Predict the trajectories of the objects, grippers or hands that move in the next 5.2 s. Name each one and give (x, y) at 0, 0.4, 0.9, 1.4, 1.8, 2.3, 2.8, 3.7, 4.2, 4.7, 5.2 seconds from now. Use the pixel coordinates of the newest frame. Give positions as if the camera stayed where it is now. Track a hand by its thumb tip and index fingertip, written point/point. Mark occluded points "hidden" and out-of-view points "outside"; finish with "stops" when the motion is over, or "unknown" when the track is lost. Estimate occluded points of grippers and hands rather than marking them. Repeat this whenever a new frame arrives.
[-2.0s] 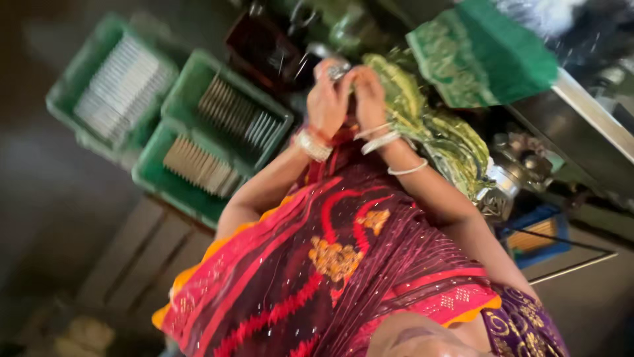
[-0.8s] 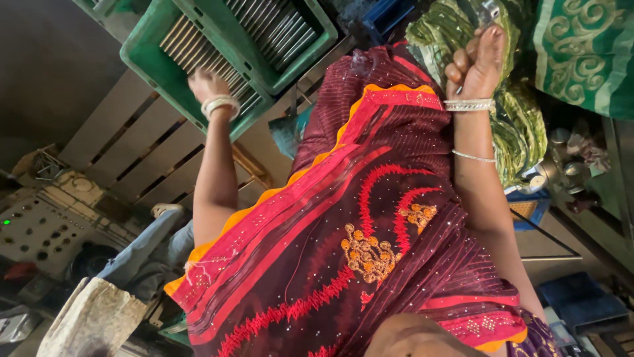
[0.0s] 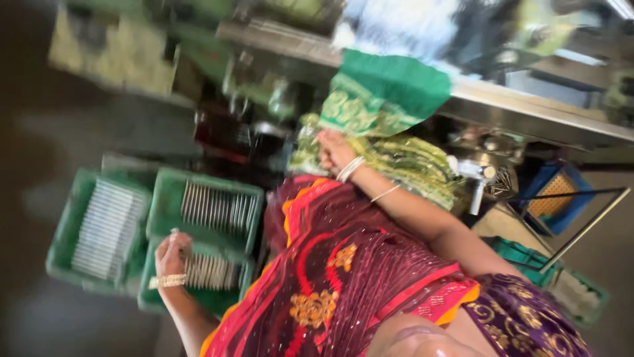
steel shaft: (174, 241) (315, 145) (368, 162) (366, 168) (376, 172) (377, 129) (427, 107) outside outside outside outside
metal clamp ring (drive dog): (311, 133) (331, 130) (377, 131) (383, 176) (392, 162) (404, 141) (451, 115) outside outside outside outside
small metal key wrench: hidden (346, 143) (397, 137) (430, 137) (456, 137) (489, 137) (609, 109) hidden hidden hidden hidden
machine lever with black knob: hidden (620, 2) (620, 2) (620, 2) (620, 2) (620, 2) (620, 2) outside outside outside outside
left hand: (181, 230)/(189, 232) (327, 144)/(327, 121) (392, 138)/(390, 125) (408, 183)/(413, 164) (429, 202)/(422, 199) (440, 128)/(421, 133) (507, 95)/(480, 96) outside outside outside outside
right hand: (323, 134)/(322, 140) (352, 138)/(346, 144) (412, 135)/(405, 140) (388, 176)/(395, 188) (401, 188)/(400, 203) (485, 140)/(481, 144) (593, 106)/(592, 106) outside outside outside outside

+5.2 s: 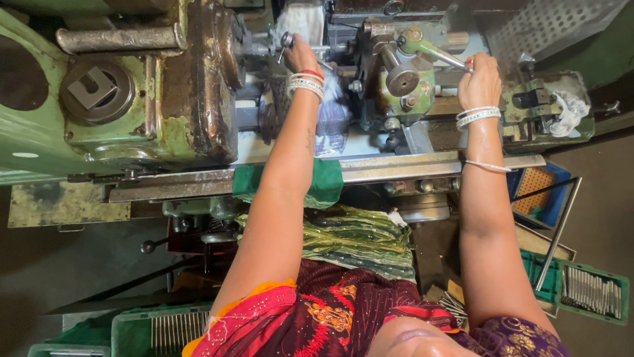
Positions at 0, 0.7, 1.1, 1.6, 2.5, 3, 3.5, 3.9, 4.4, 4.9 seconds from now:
steel shaft: (310, 55) (312, 47) (305, 42) (299, 63) (298, 49) (298, 41) (297, 42) (297, 42) (297, 42) hidden
steel shaft: (309, 49) (309, 49) (287, 44) (285, 55) (288, 41) (304, 42) (250, 105) (199, 165) (123, 255) (171, 326)
metal clamp ring (drive dog): (286, 42) (289, 33) (277, 30) (273, 46) (270, 43) (270, 40) (273, 45) (273, 45) hidden hidden
metal clamp ring (drive dog): (272, 49) (272, 49) hidden hidden hidden hidden hidden hidden (114, 253) (168, 332)
small metal key wrench: hidden hidden hidden hidden hidden hidden (587, 136) (482, 175) (376, 215) (187, 293)
machine lever with black knob: (445, 57) (442, 49) (435, 54) (444, 43) (433, 51) (437, 50) (452, 56) stops
left hand: (289, 27)/(290, 36) (294, 14)/(304, 26) (279, 6)/(283, 13) (276, 27)/(283, 42) (268, 20)/(279, 21) (268, 20)/(280, 17) (334, 41)/(337, 54) (345, 60)/(331, 55) (116, 249)/(108, 242) (178, 322)/(157, 329)
right hand: (472, 68)/(471, 62) (469, 62)/(467, 56) (459, 71)/(459, 67) (468, 51)/(467, 46) (454, 68)/(456, 66) (467, 69)/(464, 60) (582, 120)/(601, 97) (483, 165)/(488, 148) (378, 224)/(375, 215) (183, 297)/(187, 295)

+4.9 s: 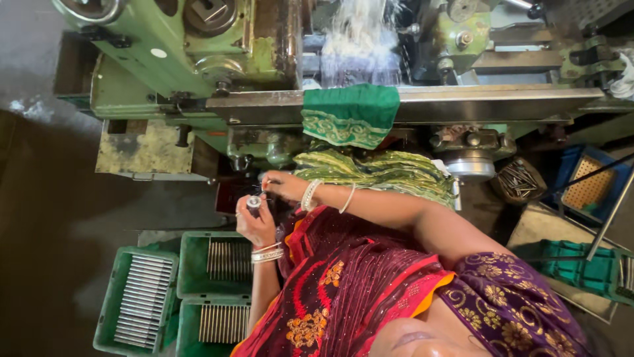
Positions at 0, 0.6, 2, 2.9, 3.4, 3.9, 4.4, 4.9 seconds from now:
steel shaft: (254, 204) (263, 209) (244, 280) hidden hidden hidden hidden hidden
steel shaft: hidden hidden hidden hidden hidden (231, 204) (305, 181) (298, 179)
metal clamp ring (drive dog): (254, 202) (266, 206) (294, 170) (282, 176) (273, 180) (283, 157) (307, 151) (310, 170)
small metal key wrench: (266, 184) hidden (304, 168) (291, 173) (284, 176) hidden hidden hidden
left hand: (263, 195)/(247, 196) (273, 201)/(262, 195) (234, 274)/(238, 267) (240, 296)/(242, 295) (208, 276)/(209, 275) (237, 200)/(241, 197) (310, 163)/(305, 143) (327, 173)/(318, 164)
right hand: (262, 185)/(264, 187) (278, 193)/(278, 202) (304, 167)/(305, 170) (295, 173)/(296, 177) (284, 176)/(285, 180) (298, 162)/(298, 168) (325, 154)/(321, 159) (327, 163)/(329, 174)

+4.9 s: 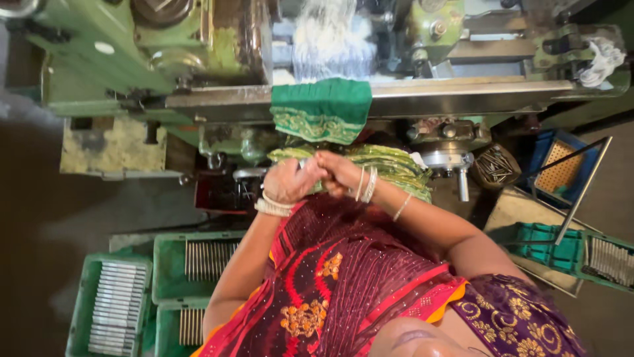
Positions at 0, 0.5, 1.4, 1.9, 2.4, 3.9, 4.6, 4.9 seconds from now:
steel shaft: (294, 175) (294, 189) outside outside outside stops
metal clamp ring (drive dog): (305, 165) (325, 195) outside outside outside outside outside outside
left hand: (322, 168)/(313, 160) (335, 182)/(320, 188) outside outside outside outside outside outside
right hand: (320, 157)/(323, 168) (334, 176)/(345, 199) outside outside outside outside outside outside

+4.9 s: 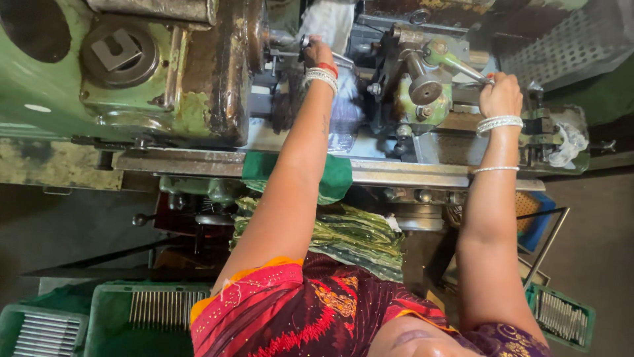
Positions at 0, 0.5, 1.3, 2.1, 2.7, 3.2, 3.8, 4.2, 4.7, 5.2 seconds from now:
steel shaft: (322, 55) (323, 50) (321, 46) (303, 72) (284, 98) (150, 274) (176, 277) (196, 274) (178, 344) (184, 337)
steel shaft: (330, 54) (327, 48) (325, 47) (317, 45) (317, 45) (317, 45) hidden hidden hidden hidden
metal clamp ring (drive dog): hidden hidden hidden hidden hidden (146, 279) (171, 279) (181, 285) (225, 246) (216, 249)
machine lever with black knob: (469, 69) (465, 67) (468, 71) (454, 85) stops
left hand: (306, 24)/(304, 49) (302, 22)/(317, 27) (296, 18)/(311, 18) (350, 57)/(342, 64) (298, 106)/(284, 83) (158, 265)/(143, 267) (188, 279)/(172, 278) (194, 277)/(183, 272) (168, 336)/(167, 336) (177, 346)/(178, 342)
right hand: (487, 80)/(489, 74) (489, 79)/(492, 75) (490, 80)/(490, 75) (591, 167)/(604, 148) (478, 205)/(472, 198) (232, 269)/(235, 265) (201, 261)/(204, 272) (210, 263)/(209, 262) (248, 239)/(250, 242) (239, 242)/(242, 243)

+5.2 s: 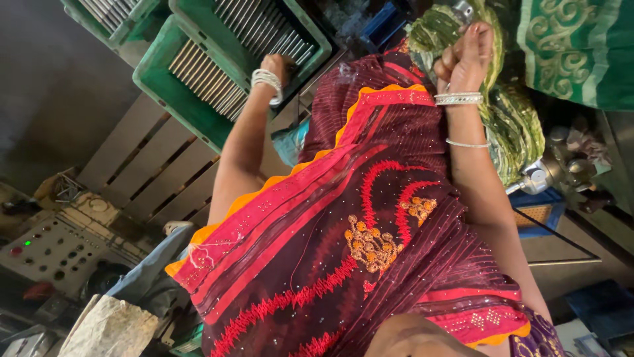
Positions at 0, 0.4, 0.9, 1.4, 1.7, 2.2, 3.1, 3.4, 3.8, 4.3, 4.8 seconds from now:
steel shaft: hidden (228, 99) (226, 97) outside (449, 36) (464, 62) (458, 12) outside outside outside outside
metal clamp ring (drive dog): (463, 12) (463, 12) (445, 14) outside (486, 2) (511, 25) (477, 35) outside outside outside outside
small metal key wrench: hidden hidden hidden outside (474, 12) (519, 40) (546, 104) (554, 124) outside hidden hidden
left hand: (291, 63)/(293, 60) (221, 105)/(220, 107) (232, 119)/(233, 113) outside (478, 27)/outside (510, 38)/(524, 16) (511, 29)/(478, 28) outside outside outside outside
right hand: (477, 28)/(471, 33) (479, 28)/(471, 32) (460, 25)/(452, 35) outside/(449, 3) (480, 19)/(468, 26) (526, 49)/(522, 43) (501, 72)/(492, 78) (548, 122)/(539, 123) outside outside outside

